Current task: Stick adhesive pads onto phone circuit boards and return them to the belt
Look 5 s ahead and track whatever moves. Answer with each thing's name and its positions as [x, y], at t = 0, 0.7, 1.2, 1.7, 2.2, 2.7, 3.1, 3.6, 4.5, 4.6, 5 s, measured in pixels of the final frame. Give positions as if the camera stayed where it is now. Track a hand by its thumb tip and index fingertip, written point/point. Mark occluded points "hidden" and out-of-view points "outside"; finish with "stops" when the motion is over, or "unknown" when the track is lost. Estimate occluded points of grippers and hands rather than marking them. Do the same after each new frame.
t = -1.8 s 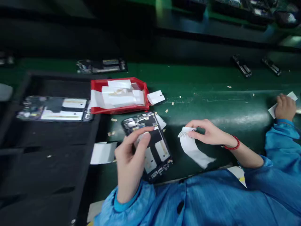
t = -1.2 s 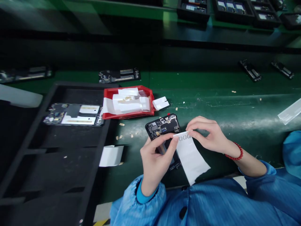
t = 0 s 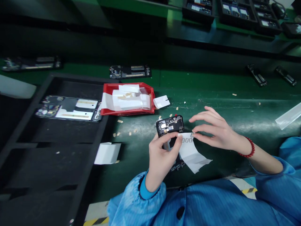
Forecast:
open black phone with circuit board: [172, 142] [171, 142] [175, 147] [177, 144] [175, 137] [174, 137] [171, 137] [167, 135] [162, 123] [164, 125] [218, 65]
left hand: [180, 135]/[181, 135] [179, 136]/[180, 137] [175, 139]/[166, 117] unknown
right hand: [195, 134]/[195, 135] [196, 138]/[197, 142] [178, 149]/[184, 149] [169, 136]/[176, 140] [174, 147]/[183, 151] [173, 147]/[180, 151] [169, 144]/[176, 146] [168, 146]/[167, 151] [172, 142]/[169, 133] [173, 137]/[173, 112] [215, 69]/[215, 66]

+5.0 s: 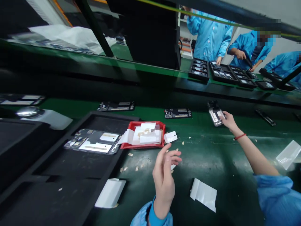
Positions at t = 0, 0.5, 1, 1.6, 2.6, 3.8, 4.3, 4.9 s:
open black phone with circuit board: [215, 114] [227, 123] stops
open black phone with circuit board: [178, 113] [177, 110] [169, 167] [163, 171] [157, 195] [158, 187] [158, 182] [160, 180]
left hand: [167, 155]/[170, 145] [171, 151]/[173, 148] [172, 157]/[165, 145] [165, 164]/[172, 155] [141, 168]/[132, 154] [156, 171]/[138, 160] [154, 171]/[137, 162] [158, 168]/[139, 161]
right hand: [214, 112]/[213, 110] [180, 111]/[182, 106] [177, 153]/[175, 151] [171, 157]/[169, 155] [145, 130]/[154, 131] [166, 167]/[167, 175] [165, 163]/[165, 172] [165, 165]/[166, 172]

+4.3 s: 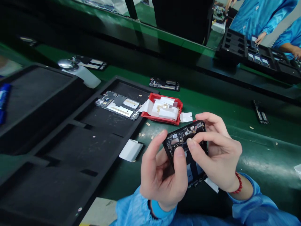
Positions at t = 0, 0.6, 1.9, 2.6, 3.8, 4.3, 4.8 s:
open black phone with circuit board: [188, 156] [188, 155] [189, 154] [167, 150] [190, 157] [192, 158] [194, 161]
white backing strip with adhesive pads: [212, 185] [212, 185] [212, 185] [212, 185] [218, 172] [217, 172] [217, 170]
left hand: [177, 144]/[164, 130] [181, 142]/[167, 129] [182, 141]/[170, 127] [174, 140]/[164, 130] [197, 152]/[198, 151] [199, 151]/[199, 151] [201, 152]/[202, 152]
right hand: [189, 139]/[189, 147] [188, 141]/[190, 148] [191, 143]/[192, 143] [206, 159]/[201, 150] [215, 154]/[210, 154] [217, 157]/[211, 157] [216, 153]/[216, 155]

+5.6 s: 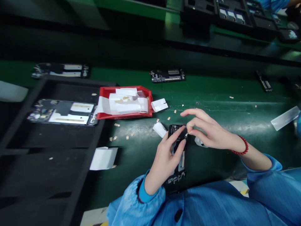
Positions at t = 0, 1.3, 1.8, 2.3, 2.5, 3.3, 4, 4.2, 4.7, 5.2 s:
open black phone with circuit board: [177, 154] [183, 168] [176, 148] [176, 145] [176, 145] [175, 145] [167, 140] [165, 141] [165, 138] [168, 140]
left hand: [185, 141]/[185, 127] [177, 148]/[180, 138] [177, 153]/[188, 119] [175, 140]/[186, 114] [174, 140]/[184, 116] [173, 143]/[182, 113] [160, 140]/[171, 115] [157, 146]/[164, 116] [157, 148]/[161, 116] [165, 144]/[167, 115]
right hand: [191, 130]/[190, 135] [175, 141]/[180, 150] [180, 152]/[191, 161] [179, 152]/[192, 162] [179, 152]/[192, 162] [179, 149]/[190, 161] [174, 148]/[172, 151] [168, 147]/[164, 153] [169, 149]/[165, 153] [169, 150]/[168, 153]

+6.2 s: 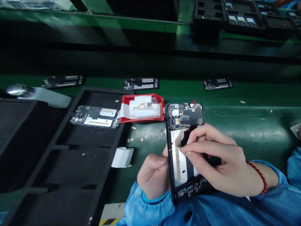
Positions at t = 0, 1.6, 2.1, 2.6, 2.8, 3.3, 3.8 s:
open black phone with circuit board: [188, 151] [191, 149] [191, 147] [188, 154] [190, 159] [183, 131] [211, 77]
right hand: [190, 151]/[182, 157] [187, 153]/[191, 155] [187, 156]/[190, 156] [211, 143]/[209, 126] [210, 154]/[205, 138] [193, 138]/[187, 136] [211, 72]/[211, 70]

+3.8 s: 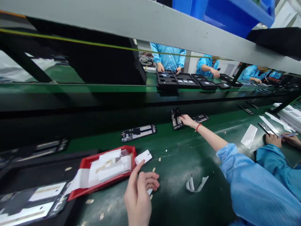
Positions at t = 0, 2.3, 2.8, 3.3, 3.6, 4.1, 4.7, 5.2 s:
open black phone with circuit board: [176, 119] [189, 123] stops
open black phone with circuit board: [201, 119] [161, 199] [165, 208] [182, 204] [182, 208] [180, 209] [178, 212] [181, 214]
left hand: [144, 169]/[143, 162] outside/[135, 220] outside/[108, 206] [141, 224]/[122, 211] outside/[118, 223] outside [142, 218]/[114, 220] [134, 217]/[122, 205]
right hand: [175, 117]/[176, 115] [145, 159]/[146, 162] [111, 153]/[110, 158] [151, 224]/outside [150, 223]/outside [147, 222]/outside [155, 217]/outside [155, 215]/[160, 194]

